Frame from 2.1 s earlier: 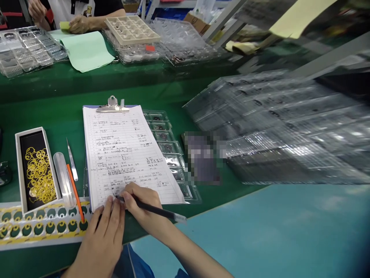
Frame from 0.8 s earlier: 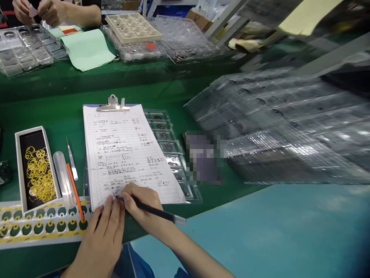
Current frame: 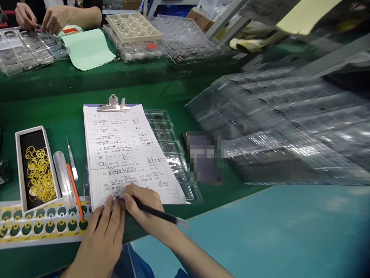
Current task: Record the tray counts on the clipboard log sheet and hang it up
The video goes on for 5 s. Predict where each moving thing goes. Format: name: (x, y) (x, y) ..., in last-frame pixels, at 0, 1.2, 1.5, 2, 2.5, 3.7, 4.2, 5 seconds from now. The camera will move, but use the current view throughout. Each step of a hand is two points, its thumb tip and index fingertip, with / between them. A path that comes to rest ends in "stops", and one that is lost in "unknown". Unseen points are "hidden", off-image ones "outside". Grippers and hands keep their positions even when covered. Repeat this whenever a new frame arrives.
black pen: (153, 211) (166, 201) (167, 173) (119, 110) (119, 104) (151, 91) (150, 93) (133, 104)
left hand: (120, 229)/(123, 208) (127, 233)/(122, 204) (103, 229)/(110, 218) (112, 91)/(111, 87) (120, 90)/(114, 93) (148, 49)/(146, 53) (150, 52)/(148, 59) (104, 108)/(99, 104)
right hand: (123, 192)/(127, 204) (133, 186)/(133, 200) (145, 168)/(137, 156) (124, 123)/(118, 122) (122, 116)/(119, 115) (167, 108)/(152, 96) (157, 109)/(144, 99) (133, 106)/(128, 104)

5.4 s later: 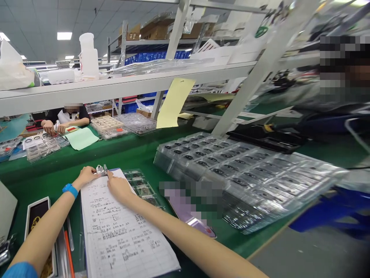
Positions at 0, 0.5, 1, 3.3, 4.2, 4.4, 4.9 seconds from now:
black pen: (108, 176) (110, 176) (118, 165) hidden (43, 141) (24, 116) outside
clear plastic compartment tray: (142, 191) (142, 191) (142, 191) (135, 205) (117, 197) stops
left hand: (101, 175)/(96, 175) (101, 167)/(97, 164) (104, 151)/(100, 142) unknown

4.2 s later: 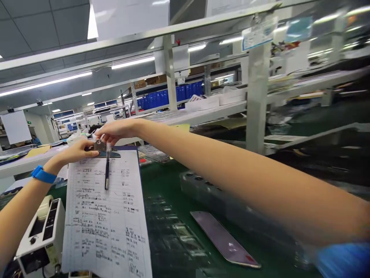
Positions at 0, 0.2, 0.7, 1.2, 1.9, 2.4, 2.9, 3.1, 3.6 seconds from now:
clipboard with handwritten log sheets: (105, 212) (97, 191) (81, 159) (68, 160) (68, 169) (67, 172) (72, 172) (80, 156) (70, 117)
black pen: (108, 168) (97, 158) (80, 135) (72, 136) (75, 145) (79, 156) (77, 147) (75, 127) (58, 90)
left hand: (100, 154)/(98, 155) (88, 146)/(86, 148) (69, 128)/(62, 116) (52, 128)/(44, 122) (57, 135)/(48, 129) (64, 144)/(53, 140) (59, 139)/(50, 135) (56, 135)/(53, 132) (54, 135)/(56, 132)
right hand: (95, 137)/(97, 144) (87, 137)/(88, 138) (66, 113)/(66, 112) (60, 114)/(59, 115) (66, 124)/(66, 124) (69, 136)/(74, 138) (63, 119)/(64, 124) (57, 101)/(57, 105) unknown

